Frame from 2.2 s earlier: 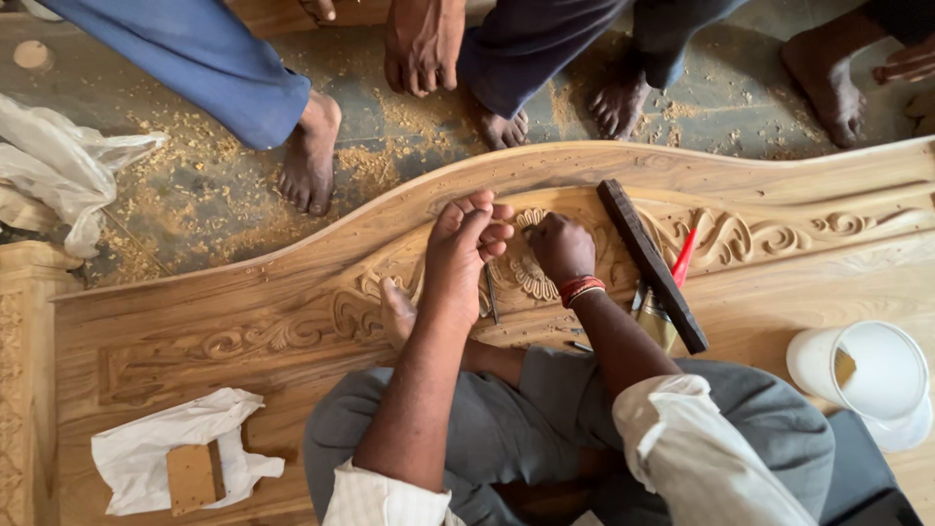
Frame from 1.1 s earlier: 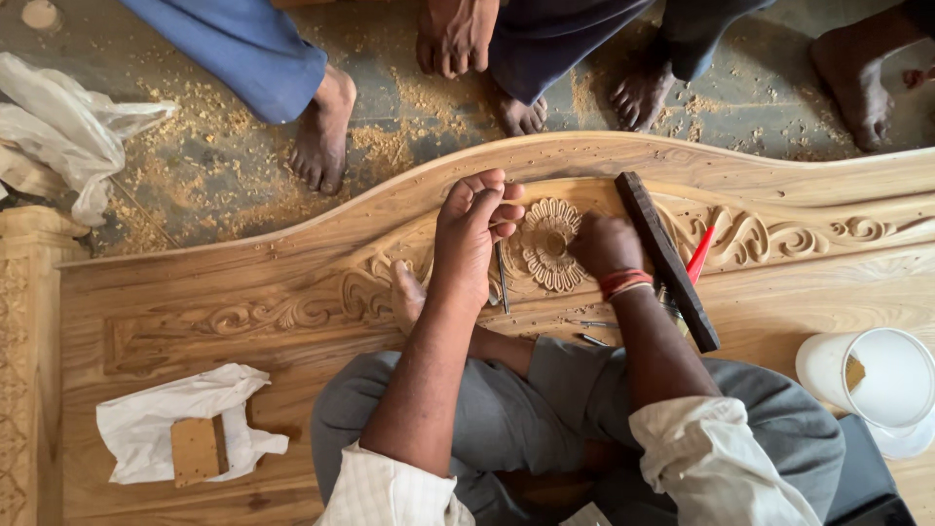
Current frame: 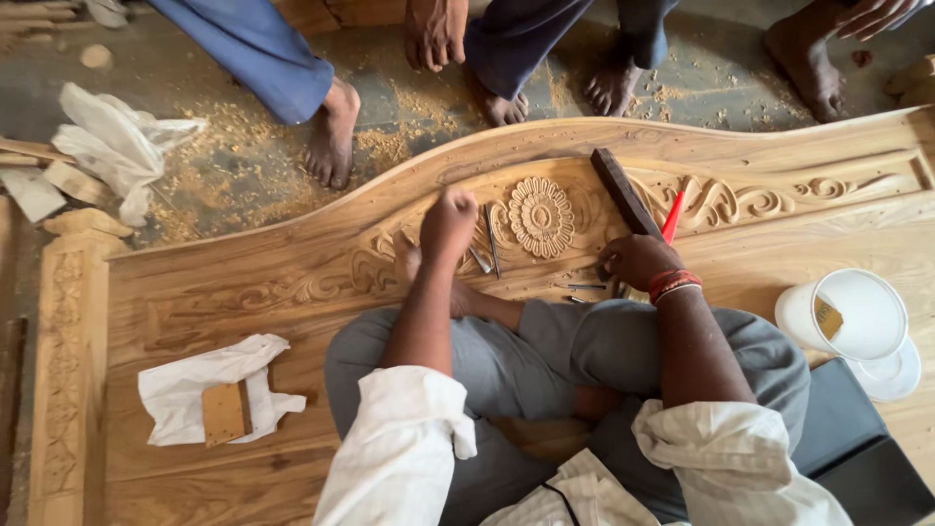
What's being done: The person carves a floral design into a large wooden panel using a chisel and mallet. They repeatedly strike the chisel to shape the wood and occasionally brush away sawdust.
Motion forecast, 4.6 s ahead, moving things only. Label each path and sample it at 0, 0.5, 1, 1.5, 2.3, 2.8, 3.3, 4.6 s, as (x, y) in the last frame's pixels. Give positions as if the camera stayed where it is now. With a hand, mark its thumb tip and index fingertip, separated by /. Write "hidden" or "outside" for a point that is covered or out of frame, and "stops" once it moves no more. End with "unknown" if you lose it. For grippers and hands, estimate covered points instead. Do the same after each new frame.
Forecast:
dark wooden stick mallet: (637, 216) (637, 216) (637, 216) (637, 216) (641, 227) (624, 242) (589, 248) (560, 301)
thin dark metal chisel: (492, 241) (492, 241) (492, 241) (484, 241) (515, 274) (509, 280) (505, 290) (511, 280)
left hand: (474, 206)/(476, 206) (496, 258)/(480, 258) (502, 247)/(492, 254) (500, 250)/(491, 231) (506, 288)/(533, 279) (511, 280)/(523, 274) stops
right hand: (607, 263)/(601, 257) (701, 202)/(689, 206) (658, 211)/(654, 206) (676, 217)/(658, 227) (644, 251)/(668, 236) (622, 264)/(642, 259) (603, 263)/(616, 237) (571, 308)/(567, 282)

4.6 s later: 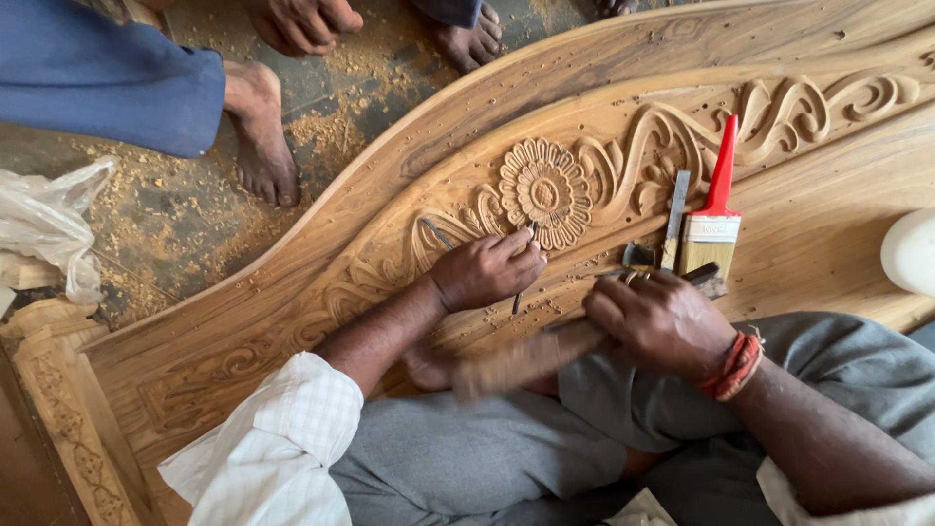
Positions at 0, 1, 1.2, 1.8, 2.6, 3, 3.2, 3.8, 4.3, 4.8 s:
dark wooden stick mallet: (587, 336) (591, 314) (579, 346) (572, 343) (572, 316) (560, 340) (569, 321) (570, 326) (590, 365) (595, 366)
right hand: (603, 332)/(594, 303) (606, 331)/(595, 297) (597, 343)/(588, 305) (597, 340)/(592, 308) (592, 337)/(591, 303) (594, 337)/(588, 304) (593, 333)/(591, 302) (596, 322)/(594, 300) (615, 367)/(600, 338) (621, 369)/(597, 339)

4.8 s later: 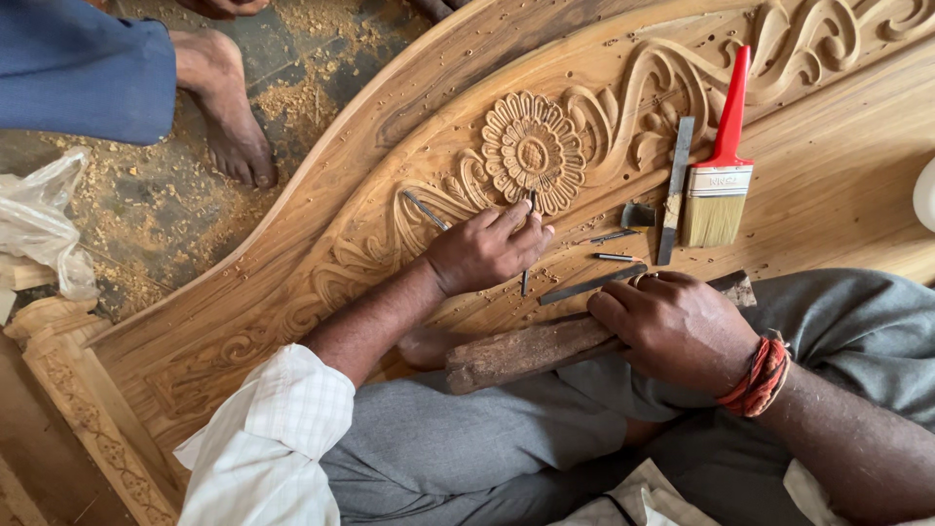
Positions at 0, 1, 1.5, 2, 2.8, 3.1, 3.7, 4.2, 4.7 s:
dark wooden stick mallet: (596, 332) (630, 276) (612, 306) (613, 284) (599, 279) (600, 278) (599, 281) (602, 275) (672, 154)
thin dark metal chisel: (529, 244) (527, 242) (524, 238) (522, 241) (521, 231) (521, 230) (515, 229) (516, 223) (483, 132)
left hand: (531, 240)/(548, 226) (530, 237)/(541, 221) (519, 232)/(541, 219) (519, 234)/(541, 217) (516, 233)/(539, 219) (515, 232)/(543, 219) (510, 224)/(540, 217) (508, 222)/(538, 215) (509, 156)/(504, 146)
right hand: (622, 334)/(596, 304) (644, 277)/(631, 263) (642, 296)/(620, 263) (638, 289)/(620, 257) (628, 299)/(609, 258) (628, 293)/(611, 253) (620, 290)/(612, 264) (627, 281)/(617, 258) (656, 209)/(682, 178)

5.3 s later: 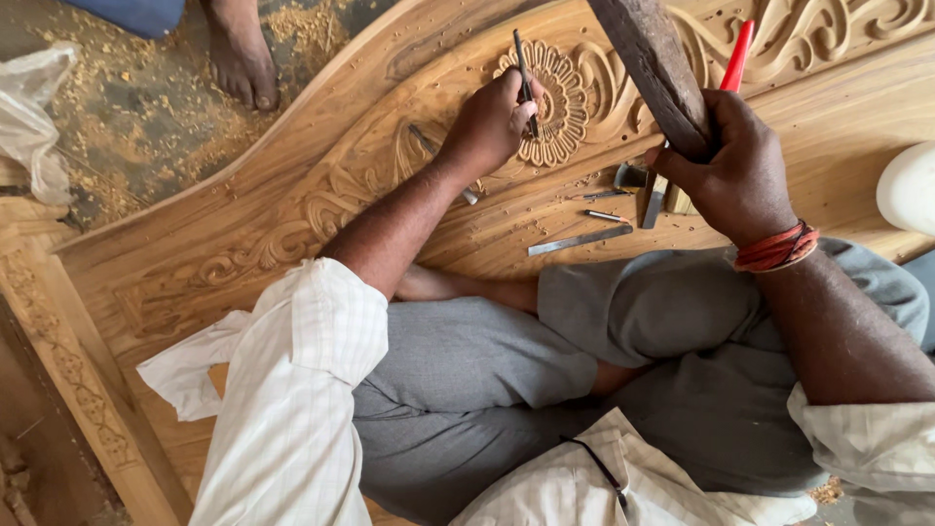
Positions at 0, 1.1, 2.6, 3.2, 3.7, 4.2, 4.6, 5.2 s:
dark wooden stick mallet: (681, 114) (628, 102) (772, 74) (672, 137) (677, 95) (648, 105) (628, 111) (504, 85)
thin dark metal chisel: (526, 85) (538, 104) (434, 122) (492, 143) (490, 121) (491, 108) (497, 102) (513, 115)
left hand: (534, 106)/(533, 95) (529, 119)/(537, 106) (463, 139)/(450, 124) (493, 165)/(488, 150) (496, 127)/(485, 114) (504, 112)/(492, 100) (511, 108)/(494, 97) (513, 113)/(491, 111)
right hand: (651, 157)/(686, 111) (626, 155)/(649, 76) (752, 132)/(813, 69) (661, 193)/(690, 133) (656, 152)/(682, 93) (631, 158)/(648, 97) (615, 157)/(627, 90) (490, 101)/(450, 79)

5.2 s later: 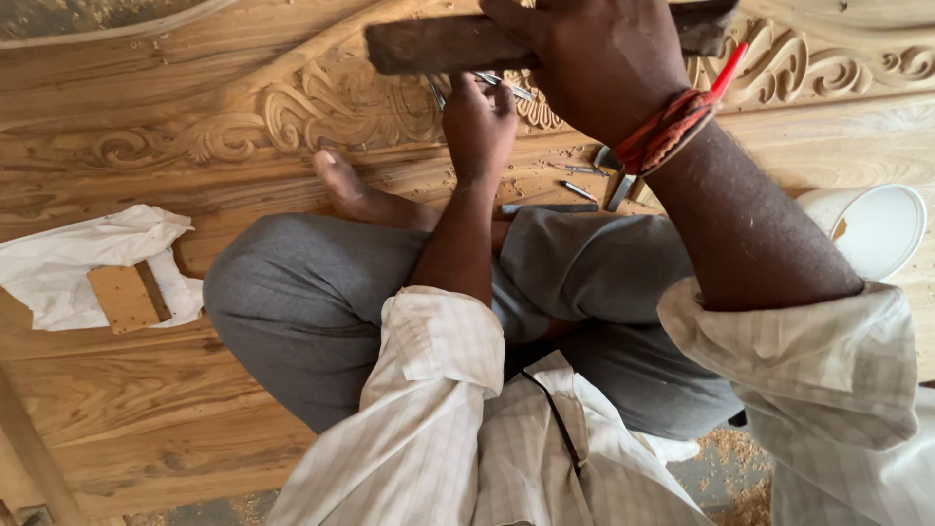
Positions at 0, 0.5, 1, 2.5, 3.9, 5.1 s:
dark wooden stick mallet: (552, 38) (544, 52) (526, 73) (675, 78) (642, 159) (638, 157)
thin dark metal chisel: (501, 85) (486, 110) hidden (441, 115) (537, 137) (536, 142)
left hand: (502, 82)/(479, 72) (501, 89)/(482, 85) (508, 100)/(488, 95) (451, 99)/(430, 104) (560, 140)/(549, 143) (544, 154)/(545, 150)
right hand: (527, 51)/(498, 9) (519, 61)/(479, 35) (525, 83)/(481, 64) (663, 132)/(700, 70) (642, 145)/(637, 135) (636, 143)/(627, 131)

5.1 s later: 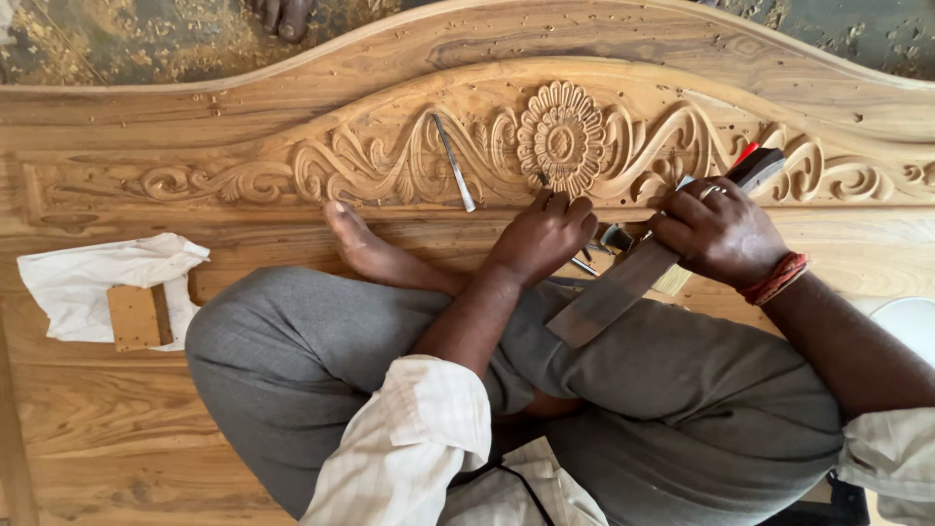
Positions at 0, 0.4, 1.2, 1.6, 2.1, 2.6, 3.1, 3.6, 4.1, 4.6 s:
dark wooden stick mallet: (665, 245) (654, 253) (642, 258) (626, 263) (612, 275) (682, 246) (798, 184) (755, 184) (750, 192) (749, 196)
thin dark metal chisel: (565, 216) (551, 217) (543, 216) (535, 216) (526, 214) (527, 170) (529, 125) (573, 117) (591, 122) (593, 129)
left hand: (572, 228)/(573, 224) (548, 225)/(553, 224) (530, 223)/(529, 222) (521, 221)/(518, 221) (524, 226)/(526, 221) (542, 175)/(540, 187) (536, 130)/(533, 108) (563, 133)/(586, 103) (585, 136)/(598, 120) (589, 142)/(597, 131)
right hand: (664, 232)/(656, 220) (651, 234)/(647, 223) (642, 245)/(631, 229) (625, 252)/(618, 235) (614, 270)/(607, 252) (676, 233)/(688, 234) (752, 235)/(815, 200) (721, 231)/(778, 151) (717, 228)/(767, 148) (715, 223)/(769, 145)

